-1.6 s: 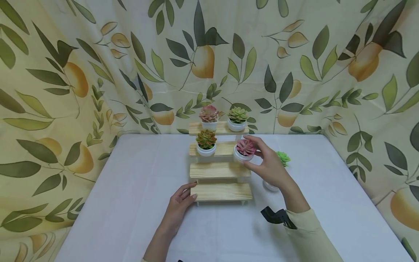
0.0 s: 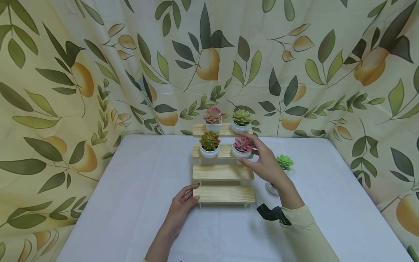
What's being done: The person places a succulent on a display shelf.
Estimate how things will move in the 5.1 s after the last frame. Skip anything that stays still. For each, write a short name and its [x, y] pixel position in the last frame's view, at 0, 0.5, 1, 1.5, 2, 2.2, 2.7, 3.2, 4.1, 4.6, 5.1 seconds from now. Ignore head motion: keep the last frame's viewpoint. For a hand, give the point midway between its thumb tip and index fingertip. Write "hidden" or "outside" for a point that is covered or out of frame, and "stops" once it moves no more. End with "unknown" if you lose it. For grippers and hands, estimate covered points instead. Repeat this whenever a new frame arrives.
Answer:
right hand: [246, 146] [247, 146] [257, 150] [272, 161] [282, 176] [284, 179] [285, 182] [282, 184] stops

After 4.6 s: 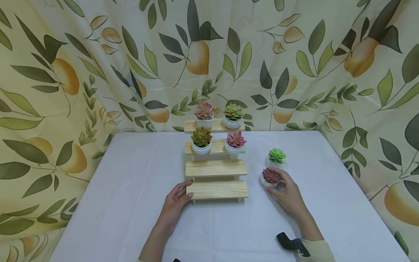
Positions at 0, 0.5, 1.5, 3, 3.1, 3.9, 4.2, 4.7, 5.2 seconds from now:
dark red succulent in round white pot: [270, 178] [271, 177] [268, 170] [237, 169] [234, 169] [207, 170] [205, 169] stops
right hand: [274, 178] [274, 177] [271, 170] [241, 170] [237, 171] [211, 170] [209, 170] stops

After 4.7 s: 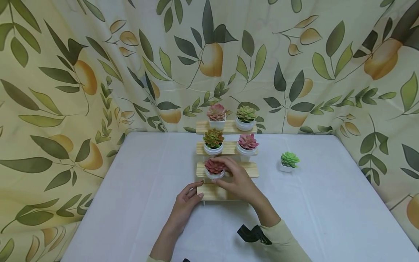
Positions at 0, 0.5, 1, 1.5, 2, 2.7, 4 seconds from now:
right hand: [218, 170] [219, 169] [227, 172] [250, 172] [280, 169] [301, 164] [293, 163]

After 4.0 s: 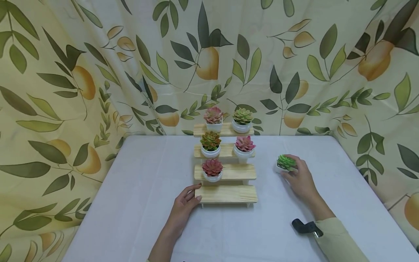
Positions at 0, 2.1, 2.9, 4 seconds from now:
bright green succulent in white pot: [285, 164] [265, 171] [249, 172] [248, 171]
right hand: [291, 164] [269, 170] [255, 172] [253, 170]

